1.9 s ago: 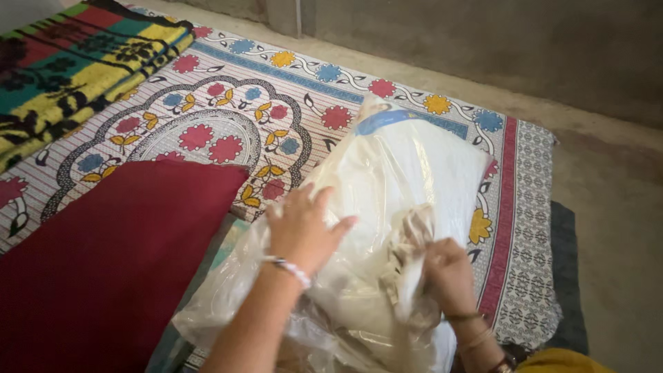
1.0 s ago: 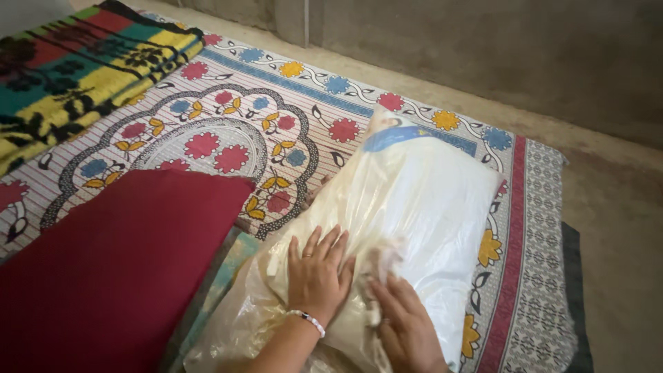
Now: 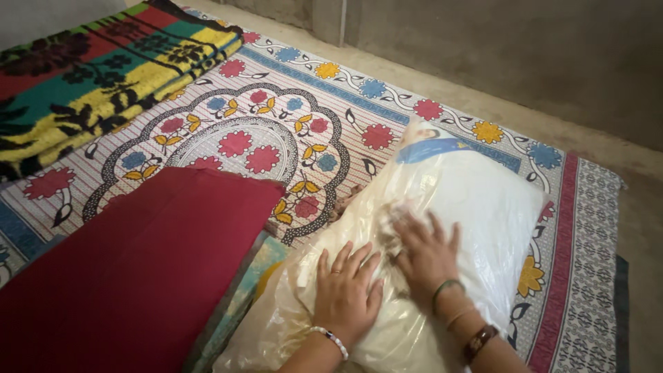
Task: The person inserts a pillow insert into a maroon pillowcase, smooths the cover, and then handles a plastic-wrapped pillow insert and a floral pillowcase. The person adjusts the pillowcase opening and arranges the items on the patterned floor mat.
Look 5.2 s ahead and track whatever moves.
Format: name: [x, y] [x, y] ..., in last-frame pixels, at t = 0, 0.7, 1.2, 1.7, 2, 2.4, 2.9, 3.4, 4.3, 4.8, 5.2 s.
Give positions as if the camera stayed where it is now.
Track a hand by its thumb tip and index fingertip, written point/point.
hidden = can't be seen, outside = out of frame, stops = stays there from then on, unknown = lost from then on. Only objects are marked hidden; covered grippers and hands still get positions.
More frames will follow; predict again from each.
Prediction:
plastic-wrapped white pillow: [412, 261] [419, 254] [417, 250] [409, 250] [412, 256] [412, 258] [414, 262] [408, 252] [412, 238] stops
crumpled off-white wiping rag: [396, 228] [356, 215] [344, 214] [392, 219] [460, 206] [422, 250] [494, 266] [493, 305] [404, 196] [387, 174] [380, 174]
left hand: [381, 284]/[377, 256] [382, 285]/[376, 259] [380, 283]/[376, 256] [376, 279]/[378, 254] [377, 277]/[381, 256] [369, 280]/[382, 247] [397, 266]/[382, 254] [433, 260]/[421, 224] [422, 262]/[408, 227] [425, 263]/[411, 228] [425, 264]/[413, 230]
right hand: [399, 253]/[397, 217] [366, 240]/[363, 228] [357, 224]/[350, 221] [401, 242]/[386, 229] [467, 240]/[464, 208] [437, 291]/[420, 255] [478, 292]/[490, 269] [478, 307]/[484, 297] [414, 224]/[404, 208] [395, 194]/[389, 189] [388, 187]/[373, 176]

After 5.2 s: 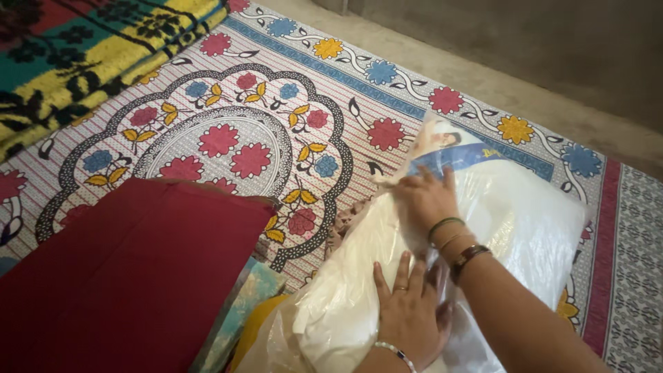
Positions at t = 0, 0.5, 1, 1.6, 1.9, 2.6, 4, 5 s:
plastic-wrapped white pillow: [430, 271] [426, 273] [427, 281] [418, 282] [420, 296] [412, 320] [406, 306] [412, 300]
crumpled off-white wiping rag: [394, 186] [422, 220] [486, 245] [517, 308] [518, 324] [500, 327] [553, 280] [550, 218]
left hand: [447, 310]/[434, 264] [440, 305]/[432, 275] [462, 320]/[439, 270] [457, 325]/[441, 274] [420, 272]/[418, 244] [463, 327]/[447, 272] [448, 310]/[449, 270] [470, 331]/[443, 269]
right hand: [403, 204]/[384, 188] [440, 256]/[427, 223] [497, 290]/[480, 255] [508, 313]/[531, 289] [511, 330]/[520, 306] [476, 370]/[490, 334] [548, 314]/[544, 294] [537, 239]/[525, 215]

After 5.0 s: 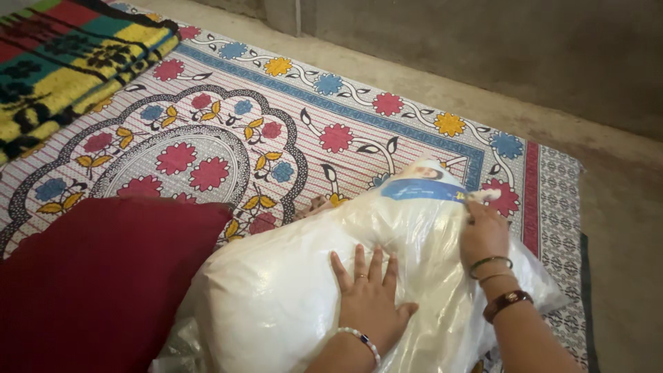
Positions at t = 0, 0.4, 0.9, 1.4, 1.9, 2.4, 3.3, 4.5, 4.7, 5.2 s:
plastic-wrapped white pillow: [368, 288] [370, 282] [374, 278] [379, 276] [374, 278] [366, 280] [362, 290] [358, 301] [354, 297] [373, 271]
crumpled off-white wiping rag: [480, 200] [399, 189] [360, 189] [444, 173] [488, 204] [456, 199] [477, 248] [505, 292] [506, 327] [498, 302]
left hand: [415, 305]/[390, 254] [415, 301]/[392, 252] [416, 301]/[390, 249] [416, 301]/[391, 251] [416, 295]/[393, 248] [418, 299]/[397, 249] [402, 295]/[396, 258] outside/[434, 354] outside/[428, 344] [414, 310]/[454, 306]
right hand: [471, 220]/[460, 200] [414, 212]/[399, 202] [375, 206]/[367, 198] [450, 177]/[451, 174] [482, 214]/[484, 214] [456, 237]/[455, 206] [474, 281]/[461, 270] [494, 316]/[501, 300] [487, 309]/[485, 314] [499, 275]/[490, 269]

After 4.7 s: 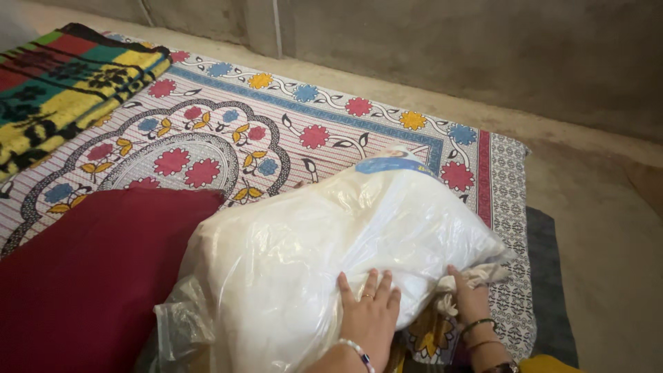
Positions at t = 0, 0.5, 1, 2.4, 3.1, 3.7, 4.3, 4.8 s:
plastic-wrapped white pillow: [335, 264] [344, 229] [401, 185] [367, 203] [367, 203] [368, 206] [368, 206] [361, 211]
crumpled off-white wiping rag: [468, 282] [453, 253] [548, 194] [499, 232] [414, 220] [421, 195] [421, 165] [479, 164]
left hand: [382, 329]/[395, 289] [369, 241]/[401, 237] [308, 94]/[339, 72] [393, 251]/[382, 203] [392, 251]/[380, 205] [405, 232]/[378, 180] [402, 239]/[376, 184] [402, 238]/[375, 184]
right hand: [450, 268]/[451, 274] [451, 229]/[445, 227] [523, 180]/[535, 168] [503, 247]/[501, 238] [432, 239]/[424, 222] [423, 212]/[421, 207] [422, 190]/[411, 180] [479, 172]/[475, 163]

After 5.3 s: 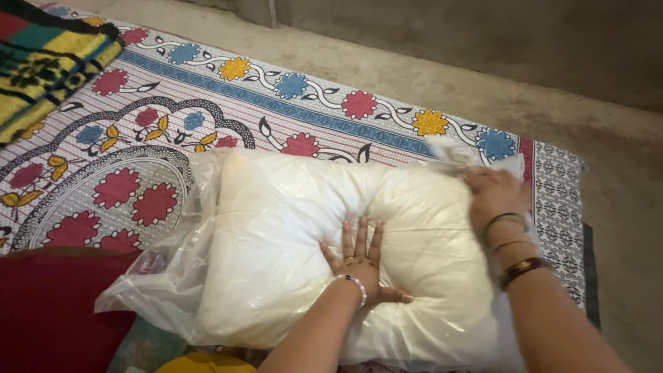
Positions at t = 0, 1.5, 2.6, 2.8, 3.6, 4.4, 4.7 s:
plastic-wrapped white pillow: [357, 259] [362, 262] [361, 267] [361, 269] [372, 269] [378, 371] [383, 372]
crumpled off-white wiping rag: [458, 159] [423, 194] [354, 274] [404, 283] [433, 287] [423, 361] outside
left hand: [410, 304]/[377, 222] [337, 324]/[307, 238] [327, 308]/[300, 244] [338, 322]/[323, 275] [376, 320]/[375, 328] outside [351, 361]/[341, 310]
right hand: [485, 192]/[465, 179] [450, 223]/[439, 201] [365, 328]/[356, 300] [418, 329]/[413, 315] [432, 329]/[433, 312] [440, 354]/[423, 327] outside/[361, 366]

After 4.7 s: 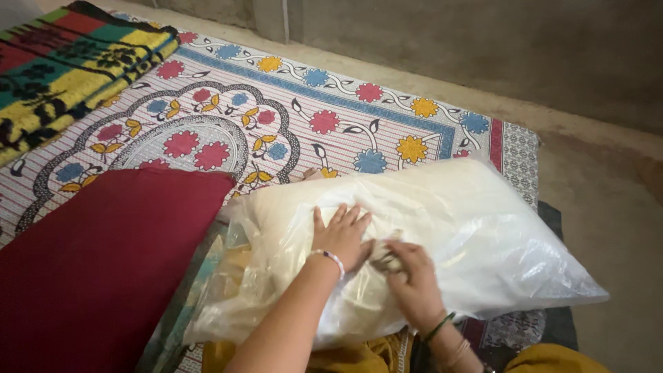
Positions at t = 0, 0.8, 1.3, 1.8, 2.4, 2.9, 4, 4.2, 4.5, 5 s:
plastic-wrapped white pillow: [399, 247] [397, 249] [409, 252] [418, 255] [405, 243] [403, 237] [398, 237] [394, 237] [391, 236] [385, 236]
crumpled off-white wiping rag: [385, 254] [381, 255] [382, 222] [418, 196] [397, 182] [370, 187] [279, 197] [275, 204] [263, 205] [270, 240]
left hand: [376, 240]/[368, 213] [364, 233]/[358, 211] [372, 258]/[366, 232] [369, 258]/[361, 242] [356, 255]/[353, 231] [354, 252]/[354, 231] [282, 231]/[276, 219] [284, 236]/[275, 221] [267, 228]/[266, 215] [243, 227]/[243, 217]
right hand: [393, 273]/[384, 242] [386, 284]/[381, 254] [395, 241]/[386, 219] [422, 211]/[413, 196] [401, 188]/[397, 179] [371, 188]/[371, 180] [295, 202]/[292, 193] [293, 206]/[279, 206] [274, 215]/[267, 212] [288, 244]/[281, 248]

